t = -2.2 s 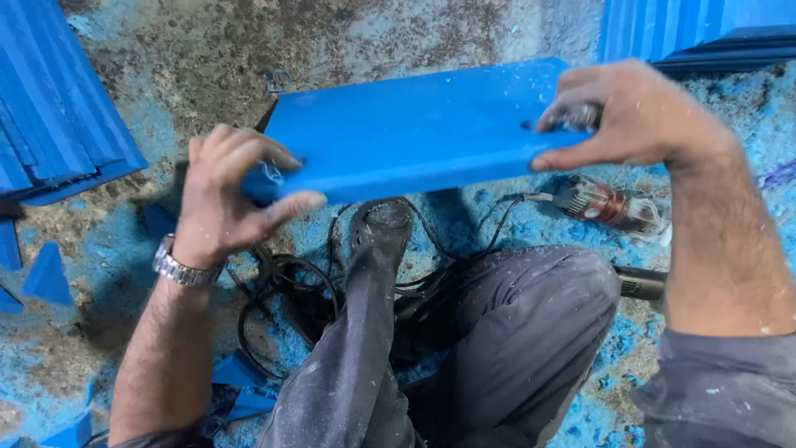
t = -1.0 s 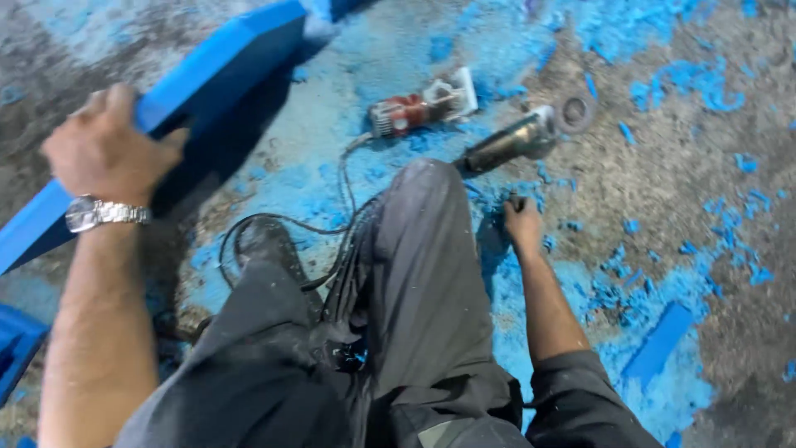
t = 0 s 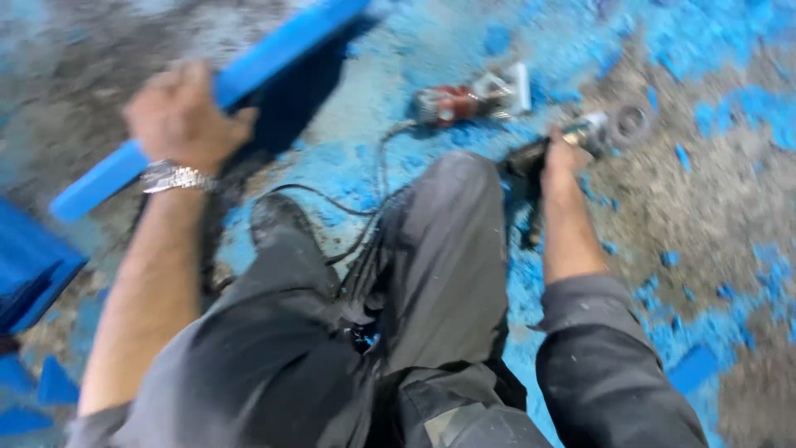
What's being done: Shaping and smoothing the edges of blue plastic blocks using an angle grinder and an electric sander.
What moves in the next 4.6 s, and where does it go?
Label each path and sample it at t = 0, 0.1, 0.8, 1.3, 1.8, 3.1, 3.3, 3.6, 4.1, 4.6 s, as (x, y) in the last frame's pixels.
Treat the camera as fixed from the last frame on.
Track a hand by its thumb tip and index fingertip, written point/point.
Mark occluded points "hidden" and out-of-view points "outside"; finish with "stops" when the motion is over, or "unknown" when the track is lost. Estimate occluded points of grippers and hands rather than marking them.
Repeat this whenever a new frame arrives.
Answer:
blue plastic block with cut corners: (230, 97) (228, 103) (209, 114) (210, 122) (184, 117) (195, 109) (166, 119) (187, 118) (219, 122) (229, 125)
green and silver angle grinder: (578, 137) (577, 131) outside (321, 56) outside outside outside outside (371, 102) (368, 105)
left hand: (244, 114)/(205, 81) (247, 121)/(205, 84) (248, 120)/(201, 77) (251, 121)/(205, 78) (271, 137)/(211, 81) (251, 133)/(194, 89) (160, 157)/(50, 147) (143, 184)/(80, 185) (166, 184)/(106, 183) (171, 186)/(108, 190)
right hand: (554, 125)/(576, 142) (559, 120)/(561, 119) (419, 33)/outside (363, 80)/(331, 52) (208, 15)/outside (209, 16)/outside (212, 13)/outside (215, 17)/outside (374, 146)/(387, 98) (370, 145)/(379, 104)

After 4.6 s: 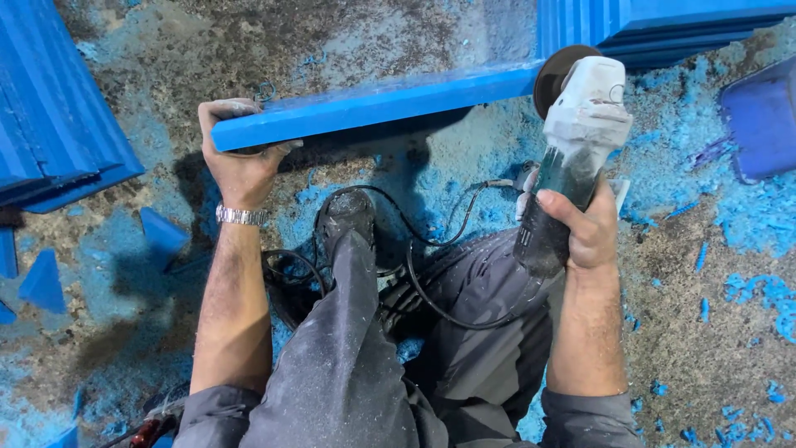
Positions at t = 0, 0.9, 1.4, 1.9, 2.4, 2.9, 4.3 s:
blue plastic block with cut corners: (386, 106) (384, 104) (388, 104) (371, 109) (375, 101) (371, 107) (372, 116)
green and silver angle grinder: (570, 168) (503, 174) (421, 191) (499, 173) (315, 198) (300, 208) (277, 233)
left hand: (300, 135)/(243, 112) (306, 138)/(244, 113) (308, 136)/(252, 112) (295, 138)/(244, 116) (278, 130)/(237, 110) (272, 129)/(230, 108) (271, 142)/(243, 126)
right hand: (545, 198)/(553, 162) (474, 222)/(482, 180) (405, 235)/(426, 172) (473, 214)/(483, 174) (306, 256)/(310, 190) (289, 264)/(297, 198) (275, 288)/(280, 227)

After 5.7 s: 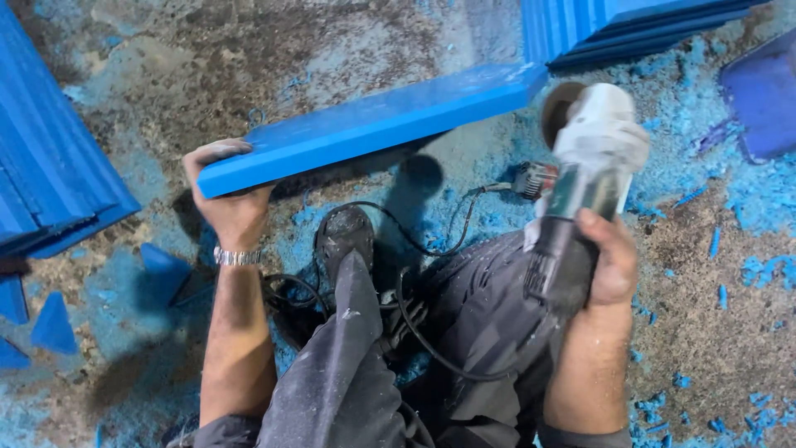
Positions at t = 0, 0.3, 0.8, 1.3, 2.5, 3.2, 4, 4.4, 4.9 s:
blue plastic block with cut corners: (373, 127) (368, 96) (324, 108) (300, 116) (307, 120) (300, 123) (301, 126) (313, 124) (314, 123)
green and silver angle grinder: (585, 193) (588, 208) (554, 201) (528, 188) (500, 191) (504, 190) (526, 200) (511, 220) (541, 189)
left hand: (278, 165)/(227, 150) (346, 124)/(319, 83) (389, 115)/(356, 86) (389, 137)/(378, 94) (390, 140)/(373, 122) (389, 140)/(374, 123) (374, 142)/(373, 128) (387, 139)/(376, 132) (374, 152)/(374, 134)
right hand: (587, 218)/(563, 183) (583, 237)/(571, 195) (550, 218)/(533, 196) (523, 198)/(509, 187) (488, 216)/(479, 193) (493, 218)/(478, 198) (525, 215)/(505, 211) (529, 250)/(488, 225) (548, 197)/(517, 193)

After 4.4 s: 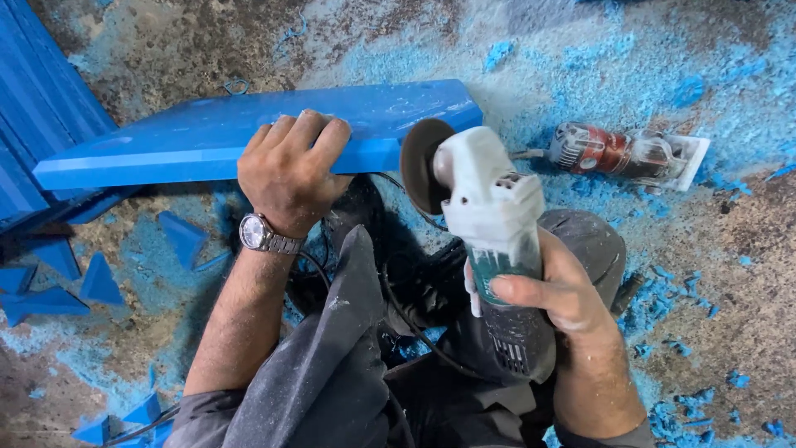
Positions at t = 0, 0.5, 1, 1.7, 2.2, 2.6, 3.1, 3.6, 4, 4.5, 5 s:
blue plastic block with cut corners: (259, 134) (264, 130) (270, 133) (237, 117) (211, 105) (173, 89) (156, 85) (314, 124) (404, 126) (396, 125) (391, 124)
green and silver angle grinder: (495, 243) (553, 191) (509, 229) (563, 184) (570, 183) (602, 217) (601, 274) (710, 350) (726, 342) (707, 306) (674, 299)
left hand: (353, 141)/(335, 137) (342, 156)/(336, 137) (344, 153)/(334, 131) (382, 106)/(366, 90) unknown
right hand: (505, 287)/(474, 241) (556, 205)/(526, 192) (514, 267)/(492, 223) (569, 197)/(541, 186) (584, 197)/(549, 170) (611, 248)/(581, 185) (605, 313)/(583, 237) (649, 386)/(685, 294) (642, 371)/(741, 277) (614, 343)/(719, 240) (581, 336)/(684, 240)

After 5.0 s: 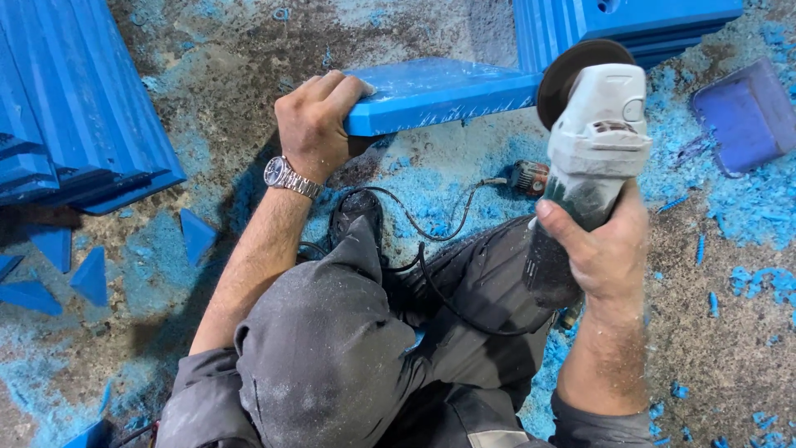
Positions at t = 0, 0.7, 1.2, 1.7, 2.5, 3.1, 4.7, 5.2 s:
blue plastic block with cut corners: (433, 95) (424, 95) (420, 95) (412, 95) (426, 98) (424, 95) (431, 36) (418, 107)
green and silver angle grinder: (585, 180) (560, 189) (553, 190) (494, 205) (604, 203) (439, 234) (549, 191) (586, 203)
left hand: (391, 113)/(361, 94) (376, 107)/(366, 93) (370, 102)/(362, 94) (369, 100)/(362, 94) (364, 100)/(360, 98) (372, 110)/(363, 108) outside (305, 128)/(273, 98)
right hand: (540, 208)/(584, 156) (512, 219)/(559, 160) (503, 223)/(549, 163) (451, 242)/(494, 174) (566, 222)/(600, 178) (425, 275)/(445, 207) (540, 202)/(533, 185) (579, 222)/(569, 192)

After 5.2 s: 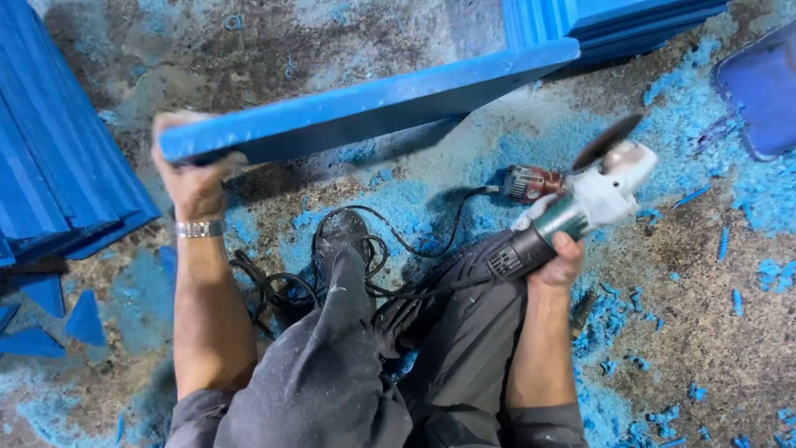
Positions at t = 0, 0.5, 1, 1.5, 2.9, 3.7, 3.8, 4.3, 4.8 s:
blue plastic block with cut corners: (373, 109) (377, 112) (372, 96) (386, 116) (386, 119) (384, 120) (384, 121) (387, 123) (391, 122)
green and silver angle grinder: (570, 212) (574, 196) (561, 205) (610, 160) (503, 165) (478, 173) (512, 165) (625, 157) (642, 157)
left hand: (243, 155)/(198, 125) (266, 158)/(232, 134) (310, 128)/(298, 95) (320, 149)/(314, 111) (321, 147)/(316, 119) (321, 145)/(317, 124) (324, 147)/(318, 124) (321, 148)/(320, 125) (321, 150)/(317, 131)
right hand: (560, 238)/(552, 195) (556, 216)/(560, 181) (546, 222)/(558, 185) (581, 179)/(613, 146) (477, 197)/(514, 147) (457, 208)/(492, 151) (477, 203)/(515, 147) (623, 164)/(612, 150) (676, 154)/(610, 153)

